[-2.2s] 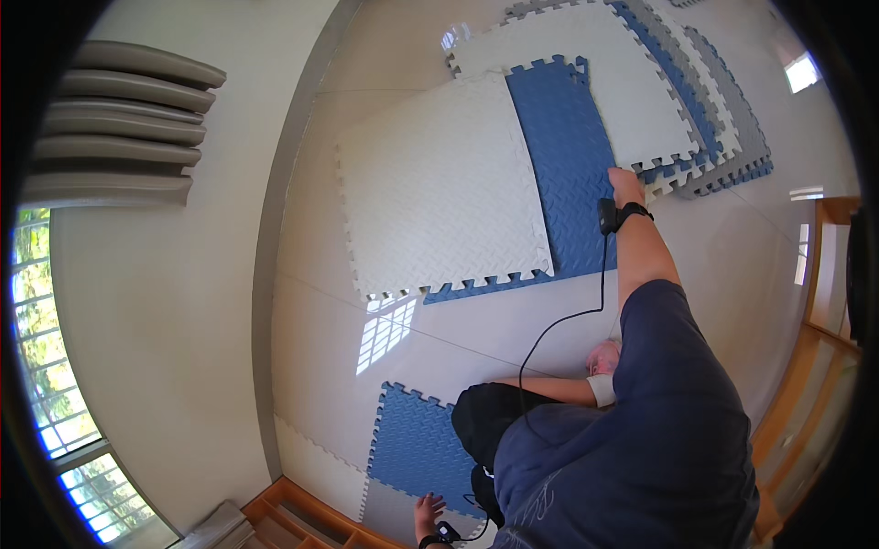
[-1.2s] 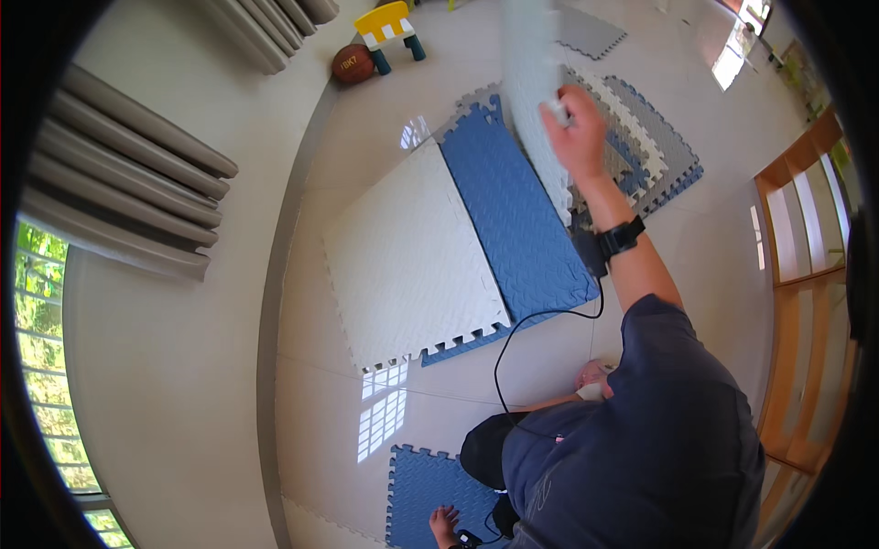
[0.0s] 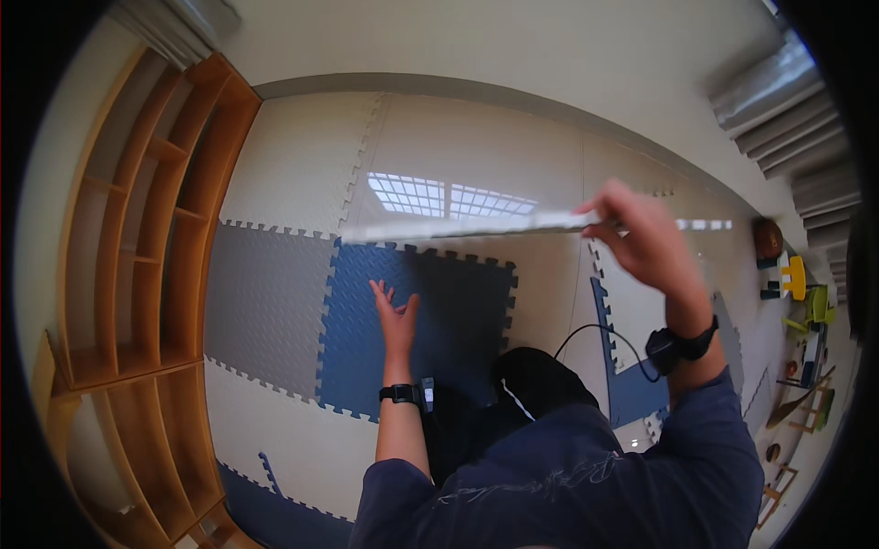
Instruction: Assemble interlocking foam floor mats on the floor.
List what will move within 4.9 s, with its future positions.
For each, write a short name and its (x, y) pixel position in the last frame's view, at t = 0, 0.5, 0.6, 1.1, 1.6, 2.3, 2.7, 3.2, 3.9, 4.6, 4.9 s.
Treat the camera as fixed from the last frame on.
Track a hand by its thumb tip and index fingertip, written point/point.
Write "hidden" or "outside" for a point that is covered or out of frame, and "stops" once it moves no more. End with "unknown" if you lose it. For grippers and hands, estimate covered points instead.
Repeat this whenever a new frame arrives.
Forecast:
white foam floor mat: (508, 226) (474, 147) (449, 176) (432, 228) (415, 211) (455, 188) (457, 191) (458, 192) (421, 219) stops
left hand: (413, 293)/(369, 276) (389, 253)/(351, 240) (367, 263)/(335, 257) (358, 297)/(328, 287) unknown
right hand: (591, 227)/(607, 212) (499, 22)/outside (490, 99)/(507, 64) (509, 273)/(535, 275) (496, 232)/(505, 241) (533, 201)/(534, 213) (532, 202)/(542, 217) (528, 208)/(541, 217) (338, 231)/(347, 228) (377, 248)/(387, 245) (399, 248)/(408, 248)

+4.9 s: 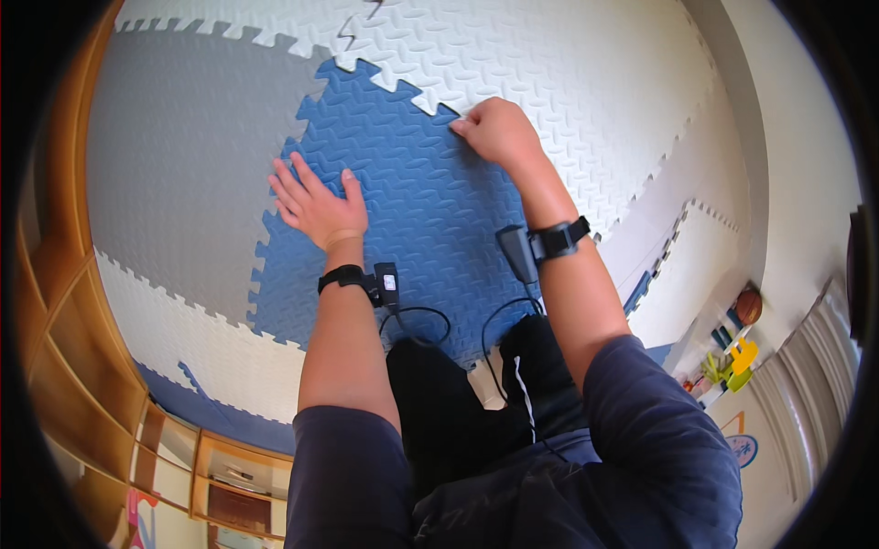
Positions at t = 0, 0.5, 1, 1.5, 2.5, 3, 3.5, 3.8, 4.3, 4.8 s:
right hand: (456, 123)/(470, 126) (448, 136)/(463, 140) (448, 135)/(466, 145) (491, 124)/(501, 136) (506, 166)/(516, 178) (524, 168)/(533, 191) (539, 164)/(562, 180) (546, 183)/(562, 195) (575, 218)/(586, 231) (459, 145)/(478, 154)

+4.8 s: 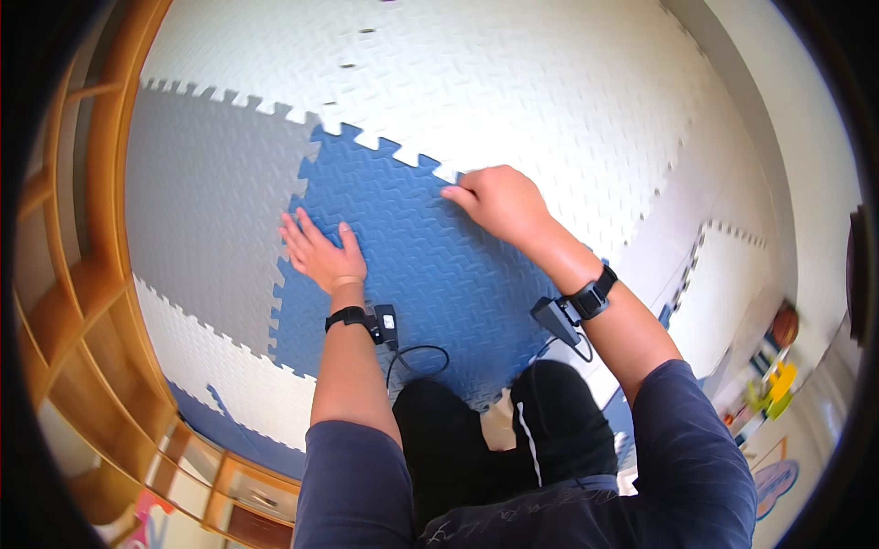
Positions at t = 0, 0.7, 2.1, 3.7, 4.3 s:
left hand: (337, 219)/(294, 205) (361, 224)/(313, 205) (358, 36)/(327, 22) (347, 54)/(311, 37) (349, 46)/(315, 30)
right hand: (448, 190)/(471, 197) (352, 86)/(385, 81) (379, 32)/(407, 51) outside (355, 5)/(388, 32)

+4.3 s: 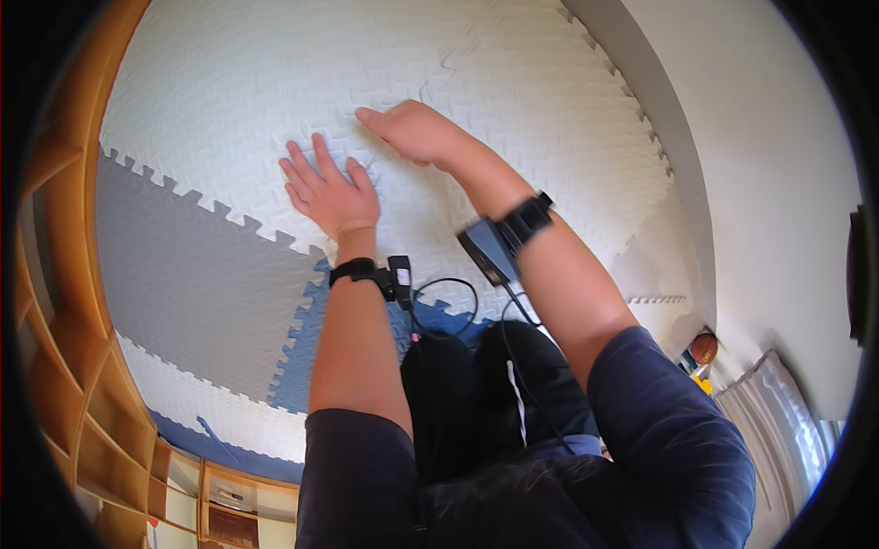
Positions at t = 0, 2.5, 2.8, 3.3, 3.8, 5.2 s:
white foam floor mat: (659, 321) (659, 428) (662, 381) (615, 410) (580, 435) (653, 385)
white foam edge strip: hidden (630, 420) (638, 428) (568, 495) (628, 484) (534, 162)
left hand: (351, 159)/(316, 133) (647, 383)/(633, 380) (671, 361)/(663, 352) (672, 359)/(668, 355) (615, 382)/(627, 368) (486, 134)/(458, 119)
right hand: (363, 115)/(391, 145) (629, 429)/(618, 428) (624, 450)/(613, 457) outside (632, 503)/(632, 498) (608, 183)/(634, 171)

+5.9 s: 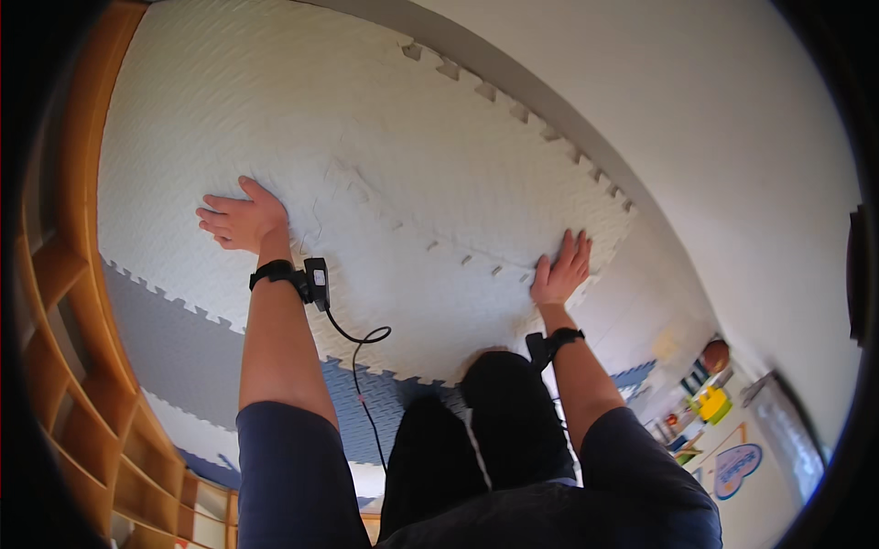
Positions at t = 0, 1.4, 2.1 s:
white foam edge strip: (446, 250) (541, 174) (540, 178)
right hand: (542, 253)/(569, 227) (423, 74)/(418, 64) (424, 92)/(411, 66)

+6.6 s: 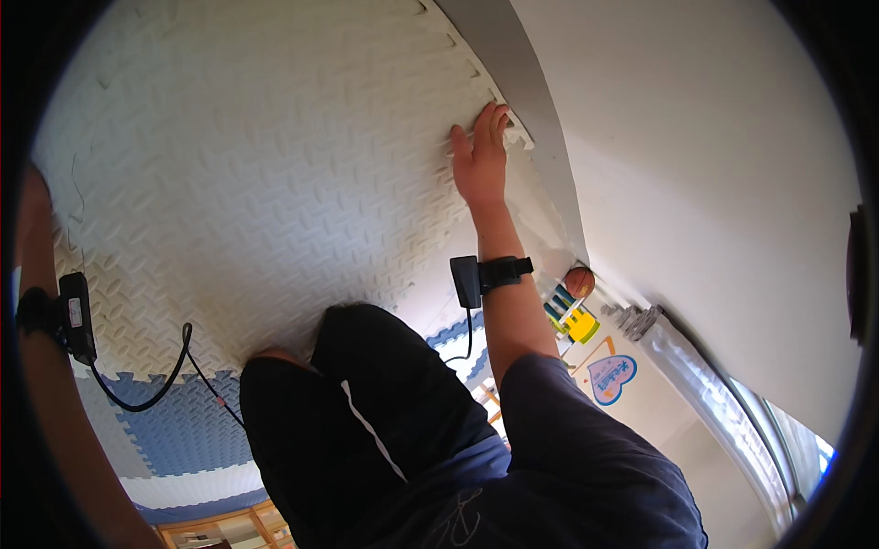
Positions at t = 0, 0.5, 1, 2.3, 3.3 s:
white foam edge strip: (460, 48) (468, 62) (437, 38) (481, 31) (481, 31)
right hand: (450, 129)/(488, 103) (471, 144)/(504, 126) (483, 145)/(507, 130) (397, 84)/(447, 57) (361, 107)/(423, 57)

